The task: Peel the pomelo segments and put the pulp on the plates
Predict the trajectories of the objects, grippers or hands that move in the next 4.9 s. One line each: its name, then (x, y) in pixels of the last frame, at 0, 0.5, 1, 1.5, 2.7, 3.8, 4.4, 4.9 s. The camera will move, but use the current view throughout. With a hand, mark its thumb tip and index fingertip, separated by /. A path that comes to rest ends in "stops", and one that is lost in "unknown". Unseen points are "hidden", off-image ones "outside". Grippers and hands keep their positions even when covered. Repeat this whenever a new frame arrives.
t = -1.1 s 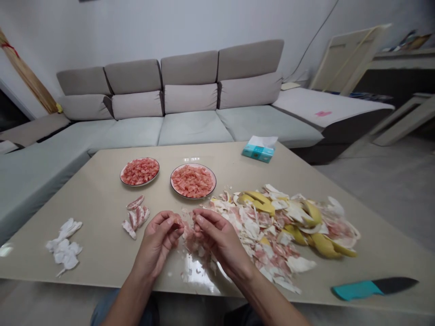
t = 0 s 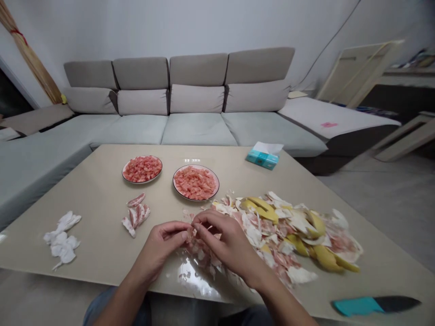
left hand: (191, 233)/(196, 226) (183, 224)/(183, 221) (186, 227)/(183, 223) (190, 231)/(186, 226) (184, 232)/(185, 222) (185, 232)/(186, 218) (184, 228)/(185, 216) (188, 230)/(187, 219)
right hand: (197, 224)/(192, 230) (193, 235)/(190, 223) (193, 229)/(185, 225) (196, 231)/(190, 236) (207, 222)/(199, 222) (203, 220)/(202, 230) (207, 225)/(195, 221) (199, 227)/(195, 232)

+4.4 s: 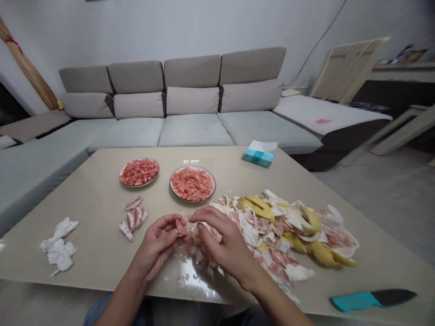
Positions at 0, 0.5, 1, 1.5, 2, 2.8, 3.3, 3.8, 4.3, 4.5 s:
small pink pomelo piece: (181, 227) (183, 230) (182, 232) (181, 227) (181, 229) (180, 187) hidden hidden hidden hidden
larger pink pomelo segment: hidden hidden hidden hidden hidden (167, 248) (167, 248) (179, 237) (177, 236) (179, 240)
left hand: (179, 230)/(180, 217) (182, 232)/(182, 221) (180, 233)/(181, 226) (180, 229)/(180, 220) (181, 227)/(179, 220) (191, 185)/(187, 183) (179, 236)/(178, 220) (182, 235)/(182, 229) (176, 232)/(176, 232) (180, 239)/(179, 237)
right hand: (201, 226)/(189, 222) (193, 228)/(189, 233) (203, 218)/(200, 225) (189, 230)/(187, 235) (218, 227)/(208, 226) (201, 227)/(192, 227) (197, 225)/(197, 227) (198, 229)/(196, 236) (189, 240)/(188, 228) (181, 249)/(183, 240)

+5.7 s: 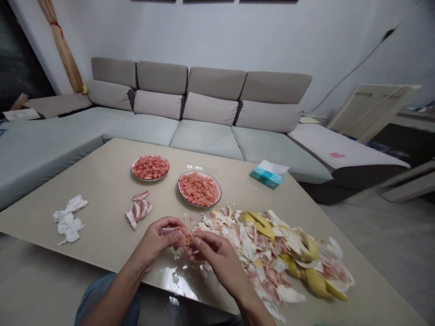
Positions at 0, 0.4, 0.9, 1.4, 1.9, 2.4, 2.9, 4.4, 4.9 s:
larger pink pomelo segment: (185, 238) (185, 240) (187, 240) (186, 240) (184, 238) (182, 239) (182, 239) (170, 218) (176, 225)
left hand: (183, 232)/(183, 227) (187, 238)/(187, 233) (185, 234)/(184, 231) (184, 234)/(184, 230) (181, 231)/(181, 230) (182, 229)/(184, 231) (180, 230)/(182, 233) (170, 211)/(170, 208) (173, 219)/(175, 217)

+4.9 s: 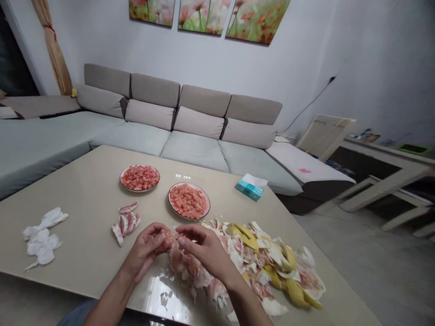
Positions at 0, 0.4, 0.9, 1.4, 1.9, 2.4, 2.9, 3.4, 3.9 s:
larger pink pomelo segment: (168, 241) (169, 250) (171, 247) (171, 250) (171, 248) (174, 248) stops
left hand: (165, 235)/(166, 232) (166, 248)/(170, 245) (166, 243)/(169, 240) (169, 248)/(171, 243) (169, 246)/(171, 241) (169, 245)/(171, 240) (171, 244)/(172, 239) stops
right hand: (177, 237)/(175, 231) (176, 248)/(175, 252) (179, 242)/(182, 240) (176, 248)/(176, 248) (175, 247)/(177, 247) (182, 241)/(179, 246) (183, 240)/(182, 245) (179, 243)/(180, 244) (179, 243)/(181, 245)

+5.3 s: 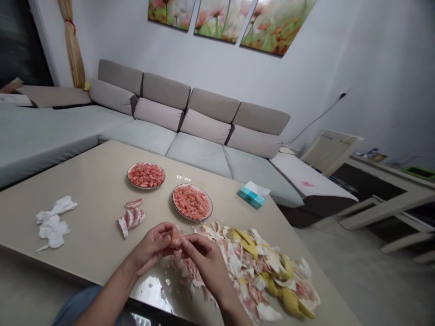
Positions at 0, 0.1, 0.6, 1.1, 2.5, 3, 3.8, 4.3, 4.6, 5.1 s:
larger pink pomelo segment: (175, 239) (175, 243) (178, 241) (183, 247) (170, 244) (169, 244) (171, 246) (171, 251) (170, 252) (171, 247)
left hand: (172, 236)/(176, 231) (171, 234)/(177, 226) (183, 249)/(181, 230) (179, 246)/(186, 232) (182, 245)/(181, 239) (182, 246)/(178, 243) (186, 249)/(185, 243) (181, 244)/(181, 243) (179, 241)/(179, 240) (182, 243)/(181, 245)
right hand: (182, 241)/(178, 245) (182, 239)/(178, 247) (183, 238)/(182, 245) (196, 239)/(193, 244) (189, 237)/(187, 246) (182, 242)/(184, 247) (187, 249)/(188, 255) (195, 240)/(196, 245) (197, 242)/(198, 251) (186, 243)/(181, 248)

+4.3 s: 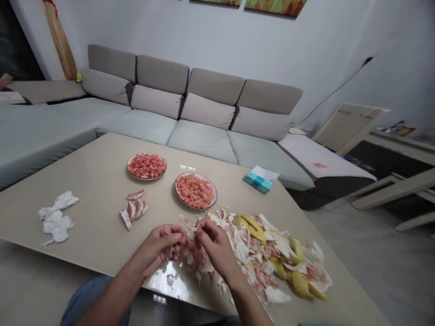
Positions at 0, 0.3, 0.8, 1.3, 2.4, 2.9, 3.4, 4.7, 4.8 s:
larger pink pomelo segment: (173, 243) (172, 243) (172, 238) (171, 235) (172, 239) (172, 232) (176, 226) (186, 233) (186, 234)
left hand: (183, 235)/(183, 234) (181, 232)/(181, 231) (184, 233)/(184, 235) (187, 236)/(184, 236) (182, 230)/(181, 233) (175, 224)/(177, 218) (178, 234)/(178, 213) (189, 242)/(188, 224) (189, 241)/(189, 225)
right hand: (198, 230)/(199, 235) (201, 232)/(202, 240) (189, 234)/(183, 238) (189, 235)/(186, 239) (181, 238)/(177, 224) (200, 192)/(197, 186) (184, 237)/(182, 231) (195, 242)/(191, 245) (194, 242)/(190, 245)

